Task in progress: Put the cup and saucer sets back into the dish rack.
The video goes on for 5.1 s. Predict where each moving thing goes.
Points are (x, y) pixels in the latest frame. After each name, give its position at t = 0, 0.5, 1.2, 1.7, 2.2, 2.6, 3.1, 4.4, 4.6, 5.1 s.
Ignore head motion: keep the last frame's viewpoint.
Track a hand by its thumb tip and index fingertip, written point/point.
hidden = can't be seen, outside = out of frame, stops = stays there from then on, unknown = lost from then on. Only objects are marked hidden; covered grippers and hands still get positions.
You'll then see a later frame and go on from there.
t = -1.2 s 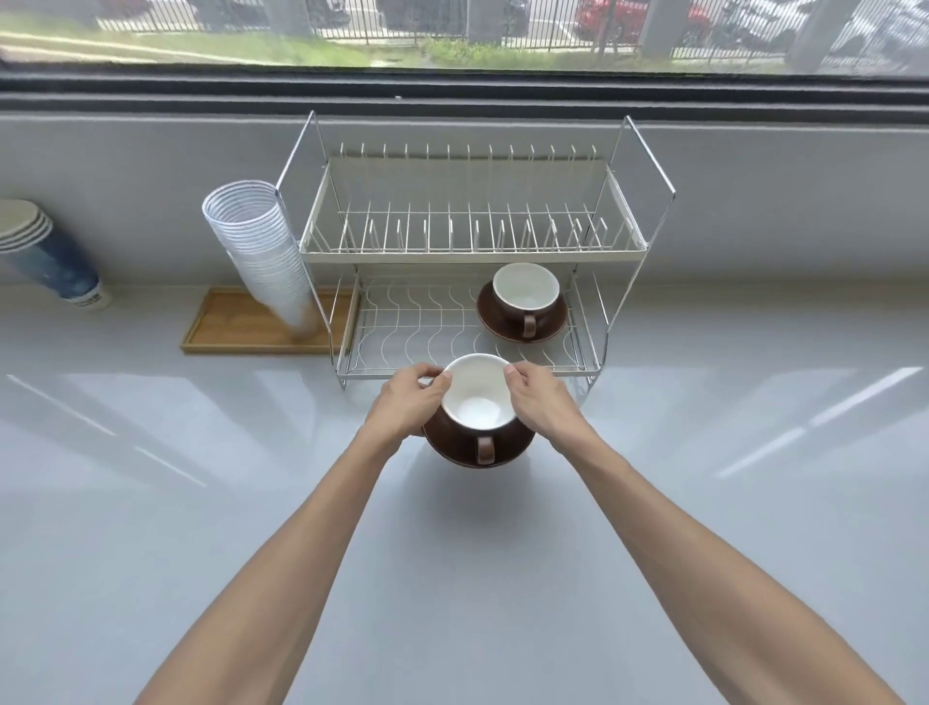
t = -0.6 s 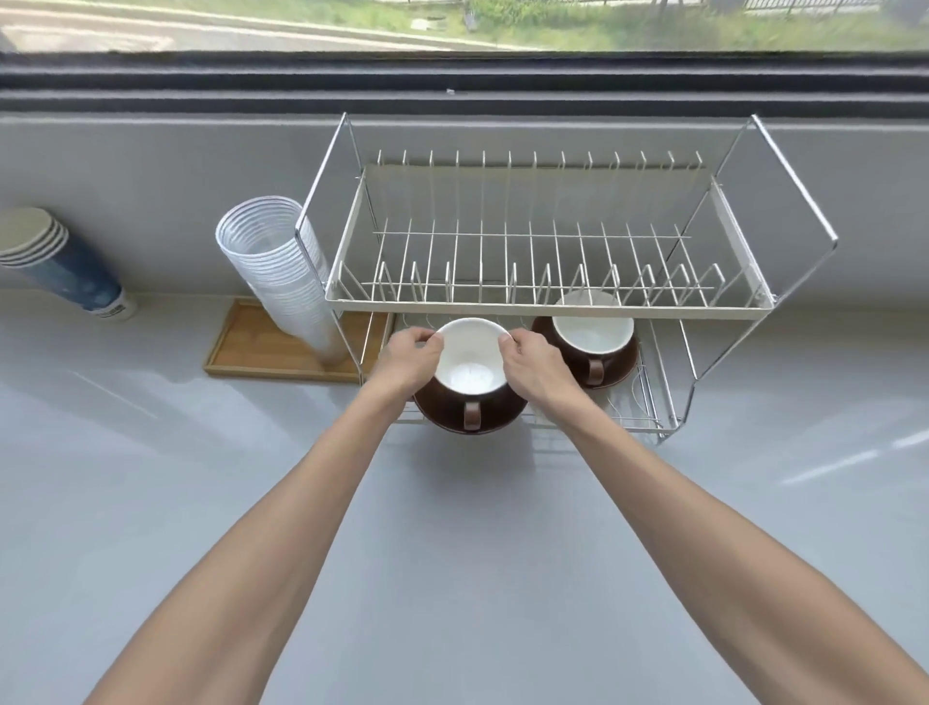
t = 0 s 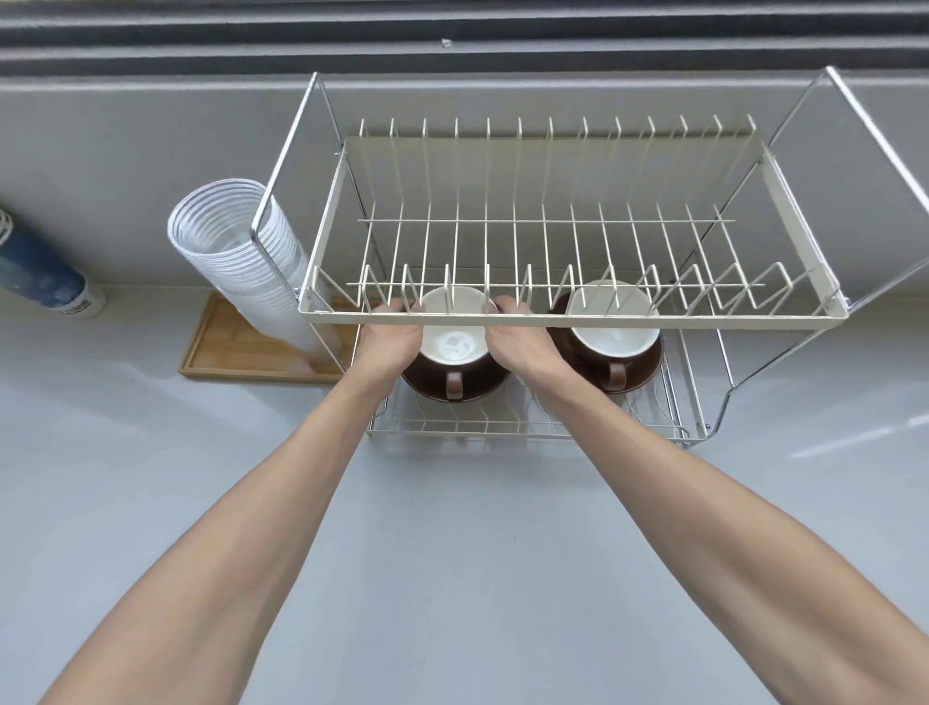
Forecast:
left hand: (428, 301)/(433, 317) (424, 301)/(419, 306) (456, 347)/(453, 340) (582, 372)/(571, 348) (596, 339)/(574, 325) (588, 321)/(557, 311) (577, 335)/(566, 342) (448, 356)/(426, 322) (439, 333)/(411, 337) (420, 324)/(410, 295)
right hand: (489, 303)/(485, 317) (484, 304)/(484, 306) (548, 358)/(534, 359) (648, 376)/(652, 367) (646, 331)/(657, 334) (651, 319)/(644, 309) (661, 330)/(649, 339) (506, 336)/(524, 293) (489, 331)/(508, 302) (497, 319)/(495, 322)

